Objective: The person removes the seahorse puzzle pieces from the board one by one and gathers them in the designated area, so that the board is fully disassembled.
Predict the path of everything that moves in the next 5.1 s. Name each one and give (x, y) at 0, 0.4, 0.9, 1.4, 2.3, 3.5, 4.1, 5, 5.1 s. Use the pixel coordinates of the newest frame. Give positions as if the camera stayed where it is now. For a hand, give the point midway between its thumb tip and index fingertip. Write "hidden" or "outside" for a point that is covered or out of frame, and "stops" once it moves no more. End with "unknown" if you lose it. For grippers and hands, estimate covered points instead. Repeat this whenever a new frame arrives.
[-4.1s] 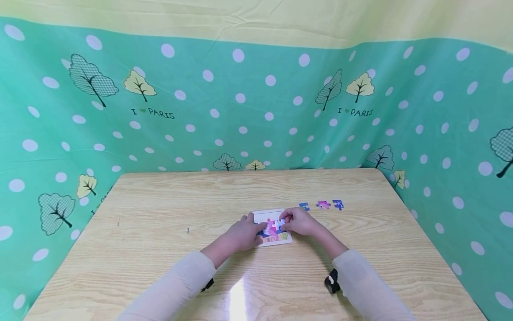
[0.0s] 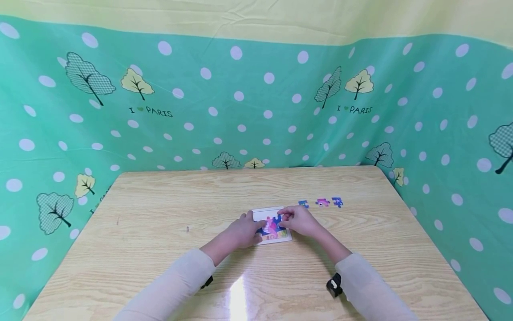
blue puzzle piece: (279, 220) (279, 220) (280, 220) (282, 218) (293, 216) (308, 215) (321, 216) (334, 214) (334, 214)
right hand: (276, 221) (275, 220) (277, 220) (282, 217) (292, 216) (310, 215) (322, 214) (335, 213) (336, 213)

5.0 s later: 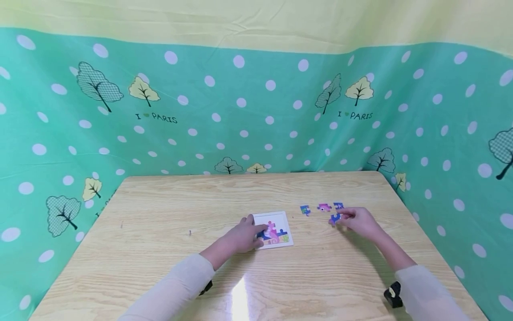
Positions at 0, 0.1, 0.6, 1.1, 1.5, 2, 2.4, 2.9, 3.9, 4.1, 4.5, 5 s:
right hand: (337, 218) (338, 218) (343, 219) (347, 220) (348, 219) (346, 217) (344, 219) (346, 218) (344, 217) (341, 215) (327, 213) (314, 214)

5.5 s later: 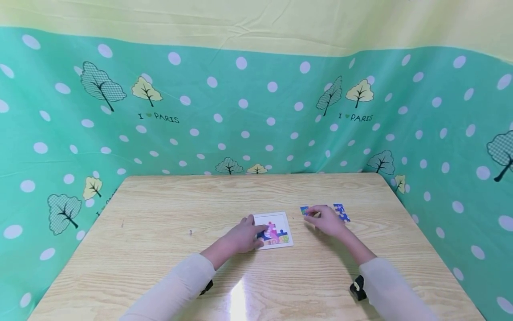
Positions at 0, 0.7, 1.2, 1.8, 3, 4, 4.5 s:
right hand: (303, 217) (290, 219) (282, 222) (272, 224) (269, 231) stops

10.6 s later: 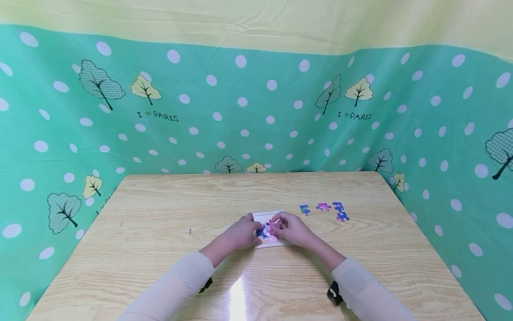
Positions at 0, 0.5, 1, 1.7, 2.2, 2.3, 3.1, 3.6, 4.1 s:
pink puzzle piece: (273, 226) (273, 226) (275, 225) (279, 224) (284, 222) (285, 222) (293, 221) (301, 221) (309, 220)
right hand: (269, 229) (270, 228) (272, 226) (277, 225) (282, 224) (283, 224) (291, 221) (299, 221) (307, 219)

